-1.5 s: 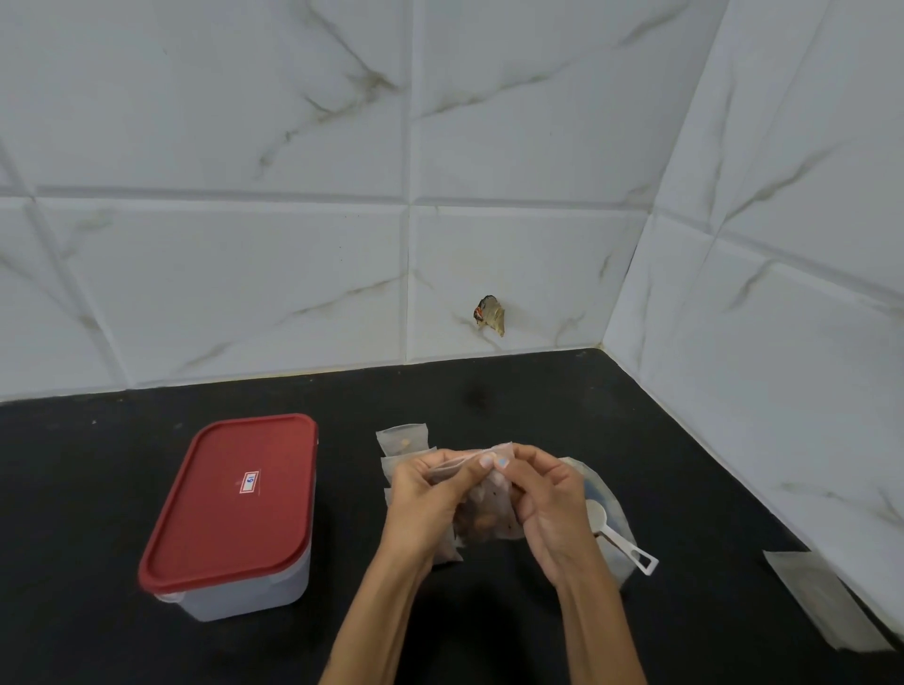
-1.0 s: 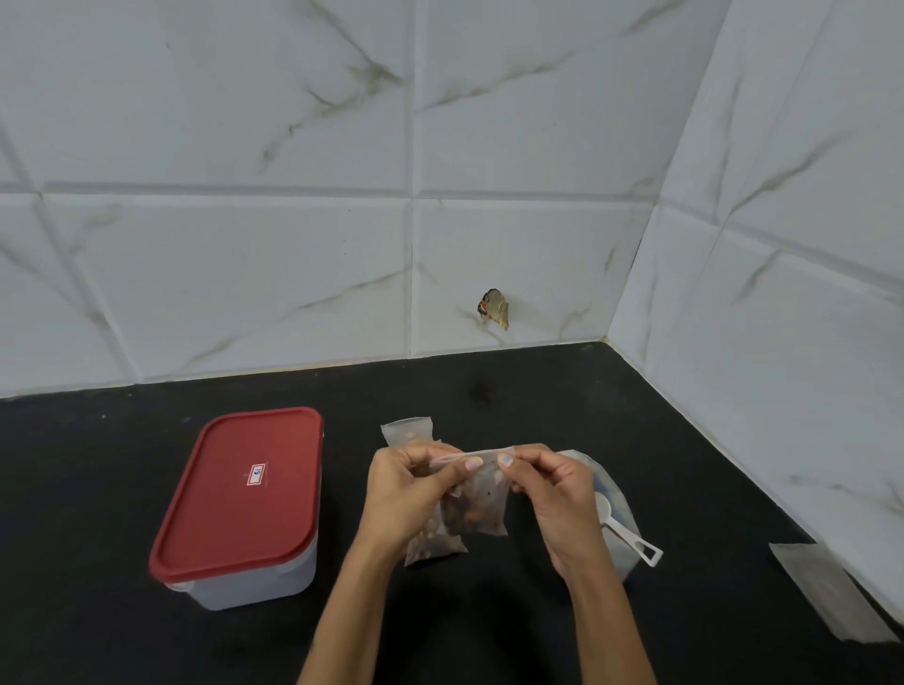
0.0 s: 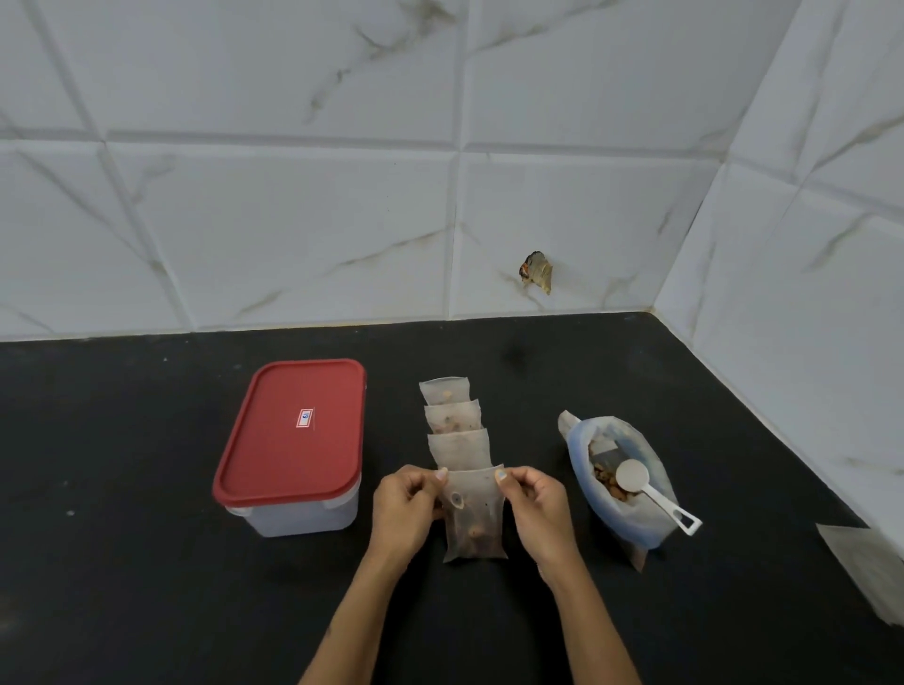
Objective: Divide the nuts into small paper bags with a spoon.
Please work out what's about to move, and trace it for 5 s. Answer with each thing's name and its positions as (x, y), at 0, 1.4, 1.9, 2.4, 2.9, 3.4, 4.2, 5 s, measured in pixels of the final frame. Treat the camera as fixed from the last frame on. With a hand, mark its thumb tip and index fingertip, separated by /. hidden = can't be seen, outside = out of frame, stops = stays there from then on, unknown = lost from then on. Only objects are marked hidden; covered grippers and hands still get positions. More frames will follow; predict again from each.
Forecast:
small translucent paper bag: (867, 569) (867, 569) (900, 567) (897, 478) (603, 433) (566, 434) (563, 455) (584, 470)
white plastic measuring spoon: (654, 494) (654, 494) (654, 494) (654, 494) (654, 494) (654, 494) (641, 471) (645, 474)
left hand: (441, 469)/(450, 489) (764, 492)/(764, 527) (858, 503)/(848, 552) (841, 512)/(807, 477) (648, 482)/(591, 387) (578, 466)/(554, 394) (582, 476)/(566, 450) (605, 482)/(560, 474)
right hand: (498, 469)/(490, 475) (846, 505)/(863, 496) outside (884, 522)/(875, 513) (578, 456)/(565, 454) (564, 440)/(562, 437) (648, 469)/(646, 451) (660, 490)/(657, 484)

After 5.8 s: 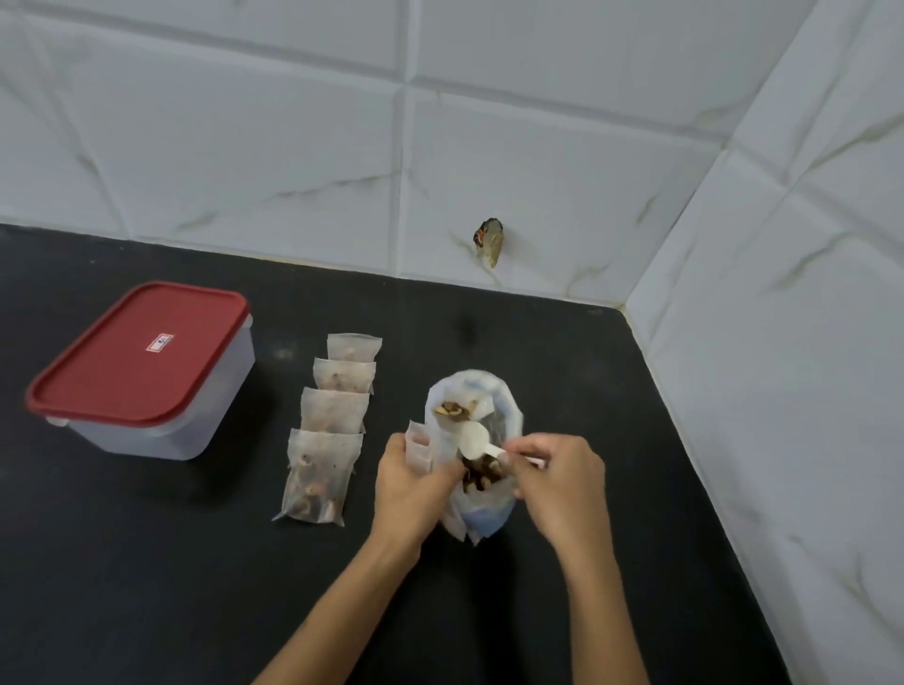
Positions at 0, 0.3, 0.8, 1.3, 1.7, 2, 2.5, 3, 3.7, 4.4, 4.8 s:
small translucent paper bag: (422, 458) (421, 461) (436, 470) (442, 474) (425, 465) (431, 461) (443, 455) (444, 464) (433, 443) (473, 418) (466, 414)
white plastic measuring spoon: (489, 448) (493, 452) (506, 482) (489, 473) (520, 447) (508, 452) (514, 466) (510, 468) (524, 443) (501, 409) (474, 400)
left hand: (464, 458)/(442, 441) (466, 460)/(434, 445) (478, 487)/(454, 464) (481, 494)/(465, 468) (468, 463)/(434, 451) (471, 475)/(446, 456) (481, 475)/(471, 449) (481, 492)/(469, 456) (474, 456)/(419, 410) (512, 426)/(463, 386) (510, 425)/(459, 379)
right hand: (503, 452)/(494, 444) (518, 449)/(508, 443) (533, 477)/(508, 473) (498, 479)/(493, 462) (535, 452)/(529, 423) (519, 452)/(515, 433) (532, 478)/(515, 465) (523, 481)/(508, 466) (540, 463)/(529, 448) (528, 423)/(508, 405) (508, 427)/(497, 403)

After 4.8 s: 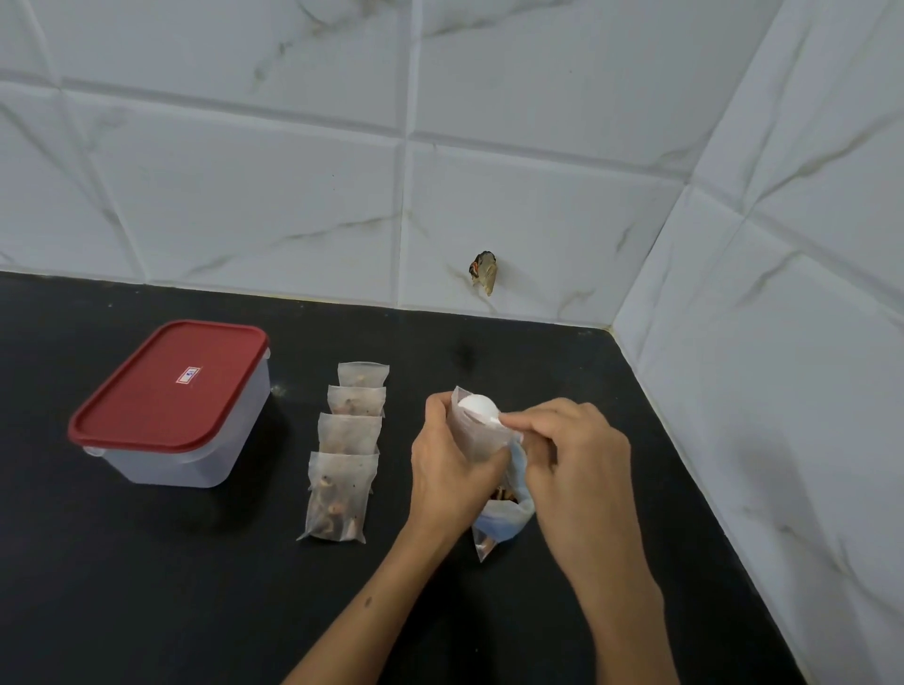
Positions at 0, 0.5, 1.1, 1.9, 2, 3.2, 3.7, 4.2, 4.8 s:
small translucent paper bag: (477, 431) (441, 451) (451, 475) (443, 486) (444, 490) (442, 486) (456, 483) (443, 475) (485, 437)
white plastic measuring spoon: (487, 414) (512, 489) (494, 487) (498, 500) (495, 502) (517, 486) (521, 501) (528, 485) (531, 428)
left hand: (518, 439)/(470, 399) (478, 451)/(429, 434) (472, 495)/(443, 471) (470, 501)/(450, 482) (470, 506)/(449, 487) (473, 500)/(458, 479) (483, 503)/(474, 467) (480, 488)/(433, 456) (514, 441)/(476, 411)
right hand: (518, 439)/(508, 416) (532, 495)/(523, 474) (493, 503)/(501, 480) (479, 573)/(489, 534) (498, 534)/(495, 505) (535, 478)/(524, 481) (532, 512)/(517, 492) (546, 502)/(532, 486) (558, 440)/(539, 419)

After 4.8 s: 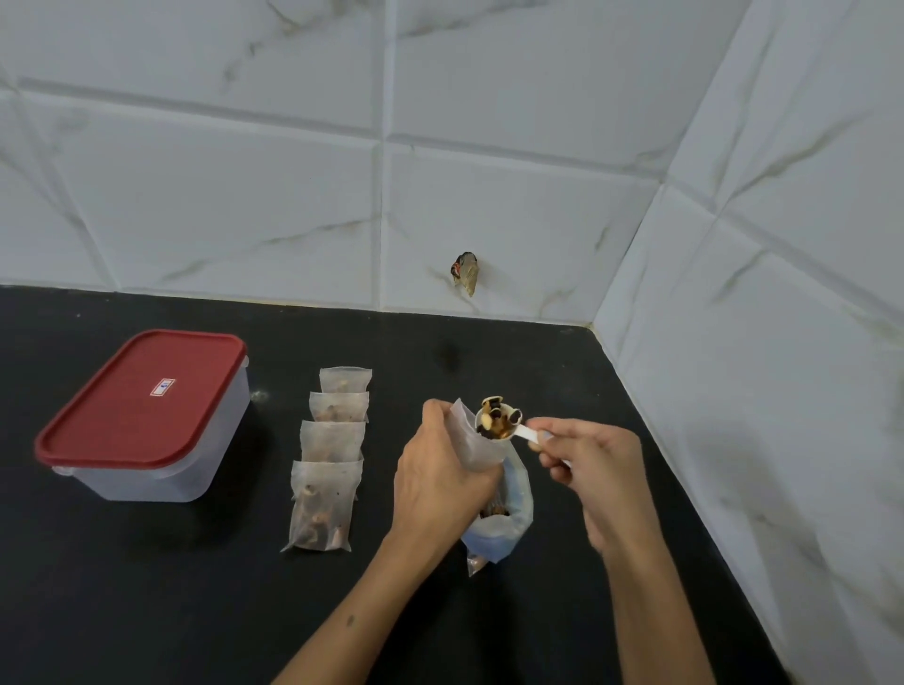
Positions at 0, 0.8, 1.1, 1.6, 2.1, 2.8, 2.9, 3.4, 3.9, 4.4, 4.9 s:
small translucent paper bag: (472, 439) (475, 444) (476, 447) (470, 450) (433, 475) (436, 497) (435, 495) (436, 501) (431, 495) (438, 513) (444, 516)
white plastic measuring spoon: (517, 429) (475, 436) (491, 431) (487, 432) (512, 506) (493, 511) (512, 496) (483, 508) (509, 468) (500, 494) (509, 505)
left hand: (501, 443)/(462, 413) (503, 458)/(480, 425) (513, 455)/(481, 424) (509, 453)/(471, 426) (478, 477)/(428, 452) (461, 506)/(443, 481) (476, 503)/(440, 478) (462, 518)/(441, 484) (461, 506)/(441, 474) (460, 497)/(448, 470) (460, 502)/(462, 477)
right hand: (543, 440)/(525, 421) (507, 450)/(491, 445) (520, 461)/(511, 446) (528, 440)/(507, 429) (521, 525)/(535, 495) (497, 524)/(495, 490) (519, 505)/(516, 468) (462, 583)/(471, 546) (521, 476)/(517, 450) (523, 496)/(508, 482) (520, 521)/(505, 503)

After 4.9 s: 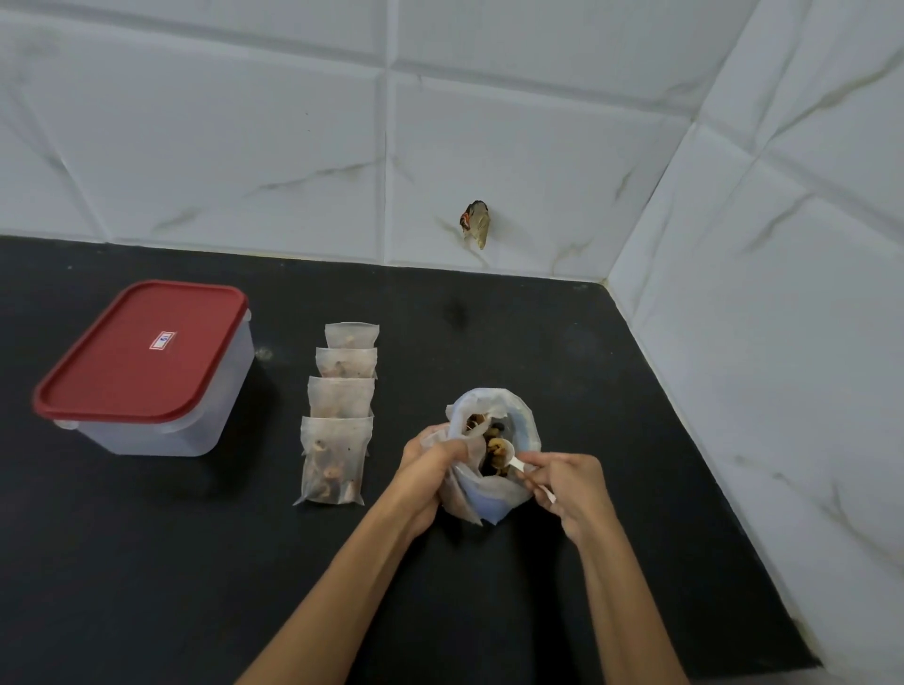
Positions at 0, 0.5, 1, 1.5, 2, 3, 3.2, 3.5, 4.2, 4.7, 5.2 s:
small translucent paper bag: (452, 473) (447, 473) (464, 422) (482, 419) (487, 425) (424, 458) (359, 443) (303, 421) (266, 405) (254, 400) (269, 400)
white plastic measuring spoon: (517, 462) (521, 469) (553, 412) (495, 403) (498, 419) (508, 454) (533, 471) stops
left hand: (469, 458)/(470, 434) (475, 448)/(457, 433) (503, 441)/(453, 363) (518, 434)/(476, 364) (528, 438)/(484, 358) (411, 422)/(417, 378) (348, 404)/(359, 373) (294, 387)/(300, 360) (274, 368)/(286, 377) (272, 362)/(282, 361) (280, 362)/(288, 363)
right hand: (528, 477)/(513, 459) (529, 486)/(515, 467) (567, 427)/(558, 410) (518, 438)/(509, 409) (520, 438)/(508, 407) (512, 427)/(510, 408) (381, 402)/(387, 395) (321, 393)/(315, 389) (305, 376)/(296, 375) (289, 361)/(274, 363) (301, 360)/(288, 362)

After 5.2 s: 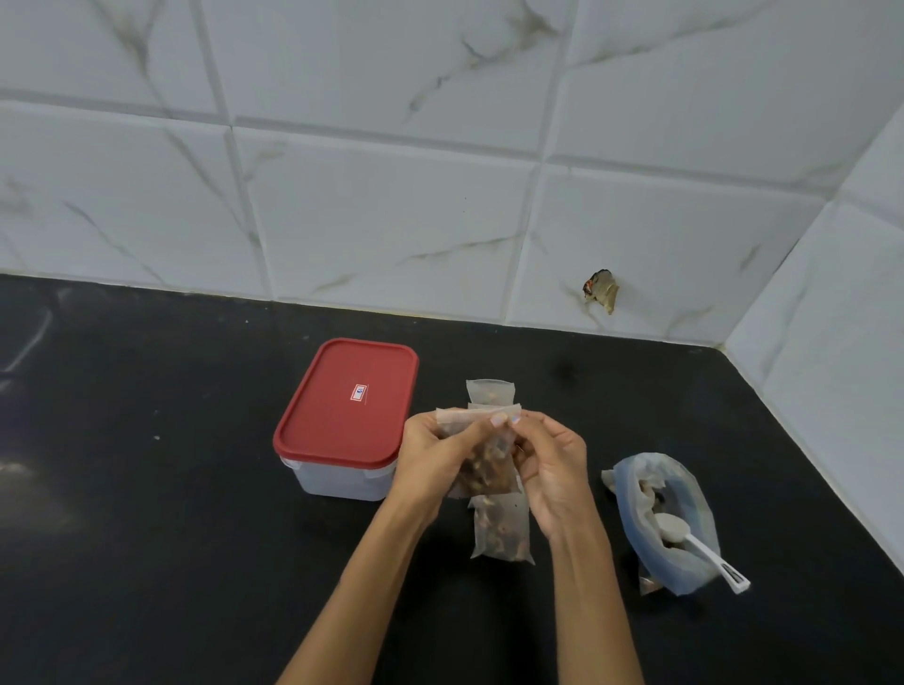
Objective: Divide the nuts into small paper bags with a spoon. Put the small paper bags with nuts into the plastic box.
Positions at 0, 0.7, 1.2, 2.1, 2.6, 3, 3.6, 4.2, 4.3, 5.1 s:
small translucent paper bag: (483, 453) (497, 472) (500, 481) (509, 519) (505, 544) (503, 555) stops
left hand: (498, 420)/(500, 420) (498, 435)/(504, 440) (490, 444)/(497, 451) (508, 483)/(504, 486) (496, 493)/(500, 503) (483, 507)/(493, 520) (464, 510)/(469, 525) (465, 498)/(463, 530) (460, 490)/(461, 521) (657, 501)/(670, 509)
right hand: (507, 418)/(498, 419) (513, 442)/(506, 439) (527, 452)/(521, 449) (516, 489)/(515, 481) (525, 507)/(526, 512) (526, 517)/(523, 517) (535, 509)/(534, 506) (541, 512)/(544, 501) (536, 507)/(549, 495) (711, 528)/(706, 506)

